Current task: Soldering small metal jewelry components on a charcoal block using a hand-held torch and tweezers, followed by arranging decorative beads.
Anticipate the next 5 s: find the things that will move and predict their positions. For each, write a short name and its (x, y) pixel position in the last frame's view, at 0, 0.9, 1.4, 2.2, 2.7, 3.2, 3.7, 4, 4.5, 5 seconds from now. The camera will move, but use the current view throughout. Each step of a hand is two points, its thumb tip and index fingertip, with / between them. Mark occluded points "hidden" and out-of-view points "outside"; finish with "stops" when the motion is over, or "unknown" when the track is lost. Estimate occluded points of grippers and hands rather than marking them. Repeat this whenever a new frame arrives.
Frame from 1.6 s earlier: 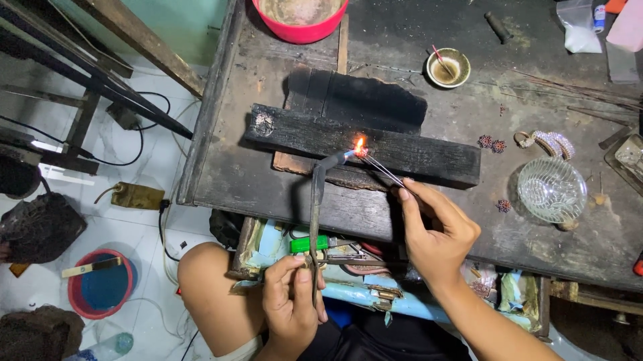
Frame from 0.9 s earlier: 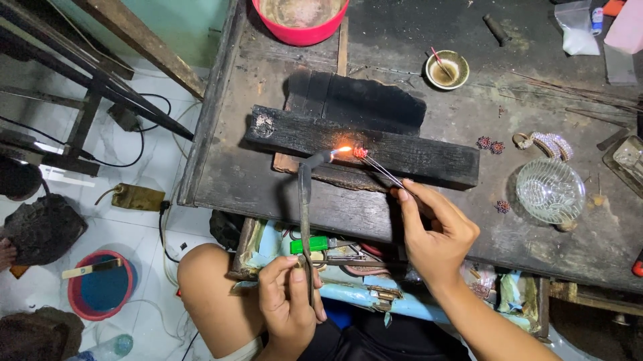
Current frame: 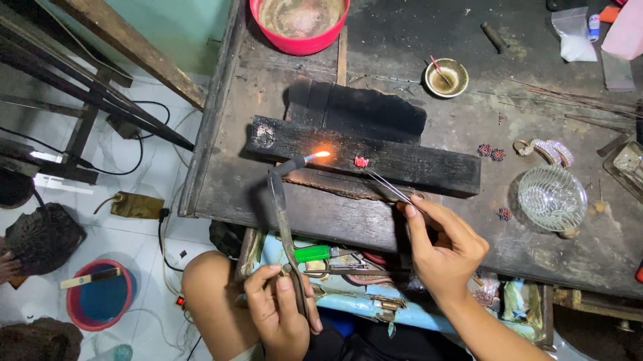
hand-held soldering torch: (282, 223) (206, 84) (210, 62) (204, 62) (200, 63) (216, 55) stops
metal tweezers: (392, 190) (382, 239) (404, 270) (397, 263) (394, 261) (398, 268) (344, 265) (307, 199) (321, 149) (323, 151)
blue-lined wooden tool drawer: (392, 284) (392, 284) (392, 284) (392, 284) (392, 284) (392, 284) (392, 284) (391, 282) (394, 298) (394, 302)
left hand: (285, 283)/(278, 267) (193, 109)/(194, 108) (152, 151)/(156, 149) (203, 156)/(212, 159) (200, 160)/(200, 149) (169, 166)/(168, 157) (359, 286)/(368, 273) (295, 224)/(297, 199) (310, 154)/(317, 145) (313, 155)/(318, 146)
right hand: (411, 209)/(419, 196) (391, 256)/(406, 261) (409, 287)/(423, 295) (405, 283)/(425, 305) (404, 284)/(419, 296) (400, 284)/(417, 300) (353, 295)/(367, 301) (358, 337)/(360, 293) (367, 330)/(378, 345) (368, 337)/(361, 336)

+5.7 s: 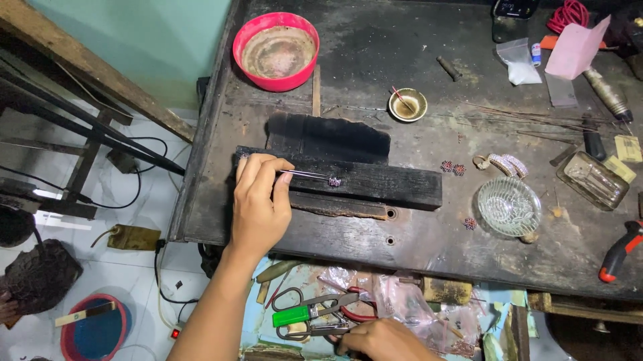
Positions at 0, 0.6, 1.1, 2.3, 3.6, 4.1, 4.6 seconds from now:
metal tweezers: (297, 172) (298, 171) (301, 180) (348, 219) (313, 198) (304, 188) (304, 189)
small flower-shaped metal jewelry piece: (335, 182) (334, 181) (339, 175) (385, 202) (335, 180) stops
left hand: (286, 177)/(291, 169) (289, 176)/(293, 169) (291, 184)/(296, 178) (329, 237)/(331, 225) (304, 208)/(307, 197) (294, 195)/(297, 187) (296, 192)/(301, 184)

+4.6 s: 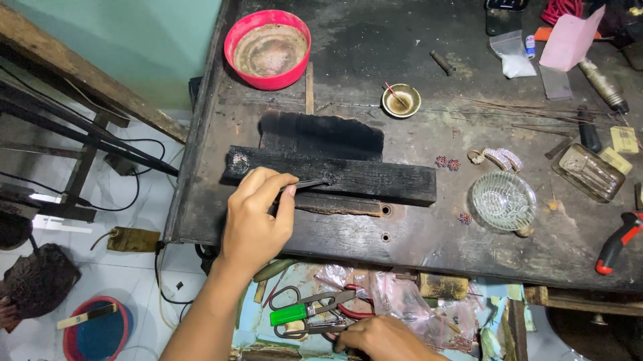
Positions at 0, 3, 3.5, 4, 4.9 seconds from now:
metal tweezers: (297, 187) (441, 277) (440, 277) (381, 257) (304, 155)
small flower-shaped metal jewelry piece: (329, 179) (424, 236) (425, 237) (380, 207) (325, 177)
left hand: (289, 190)/(294, 182) (448, 290)/(430, 289) (450, 288)/(433, 290) (379, 275)/(378, 269) (291, 137)/(296, 139)

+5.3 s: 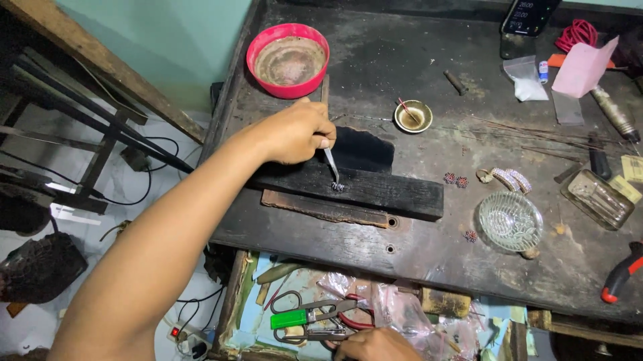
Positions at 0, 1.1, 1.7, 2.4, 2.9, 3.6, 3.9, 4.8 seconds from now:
metal tweezers: (329, 156) (312, 200) (314, 204) (307, 207) (303, 207) (305, 192) (306, 191) (298, 173)
left hand: (323, 145)/(323, 151) (299, 208)/(299, 201) (306, 212)/(304, 204) (303, 214)/(307, 213) (301, 212)/(303, 209) (288, 195)/(299, 187) (290, 196)/(301, 186) (285, 167)/(296, 169)
right hand: (341, 353)/(343, 356) outside/(342, 358) stops

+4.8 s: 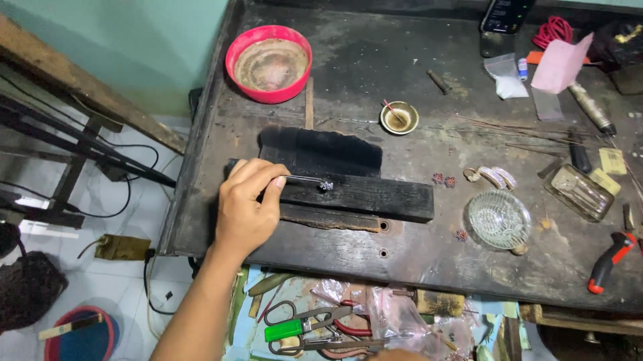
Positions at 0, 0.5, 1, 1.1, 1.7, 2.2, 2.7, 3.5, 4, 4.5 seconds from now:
metal tweezers: (294, 178) (299, 179) (302, 182) (301, 182) (302, 183) (298, 182) (301, 183) (303, 178) (302, 179) (304, 204)
small flower-shaped metal jewelry piece: (327, 186) (329, 190) (332, 192) (332, 191) (332, 191) (332, 190) (332, 190) (332, 189) (332, 190) (332, 216)
left hand: (280, 172)/(292, 174) (286, 180)/(294, 177) (289, 182)/(296, 178) (289, 182)/(296, 178) (290, 184)/(296, 179) (285, 185)/(288, 178) (291, 185)/(294, 179) (289, 180)/(295, 175) (287, 182)/(293, 176) (290, 202)/(295, 199)

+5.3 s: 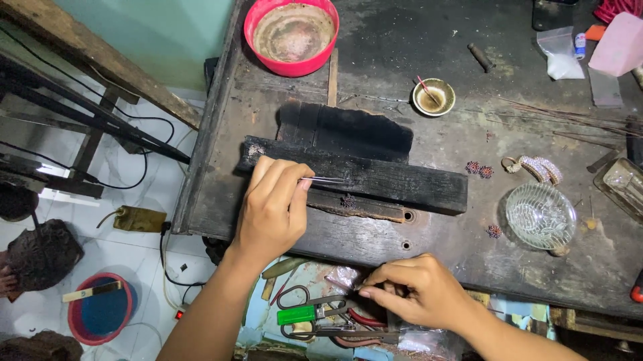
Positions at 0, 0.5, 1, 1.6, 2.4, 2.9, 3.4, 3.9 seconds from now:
metal tweezers: (316, 178) (319, 178) (302, 156) (319, 187) (320, 190) (323, 191) (323, 193) (325, 197)
left hand: (305, 183)/(311, 175) (308, 181)/(314, 174) (291, 165)/(294, 155) (303, 186)/(309, 182) (308, 191)/(311, 186) (312, 194)/(315, 189) (311, 194)/(315, 191) (311, 196)/(318, 194)

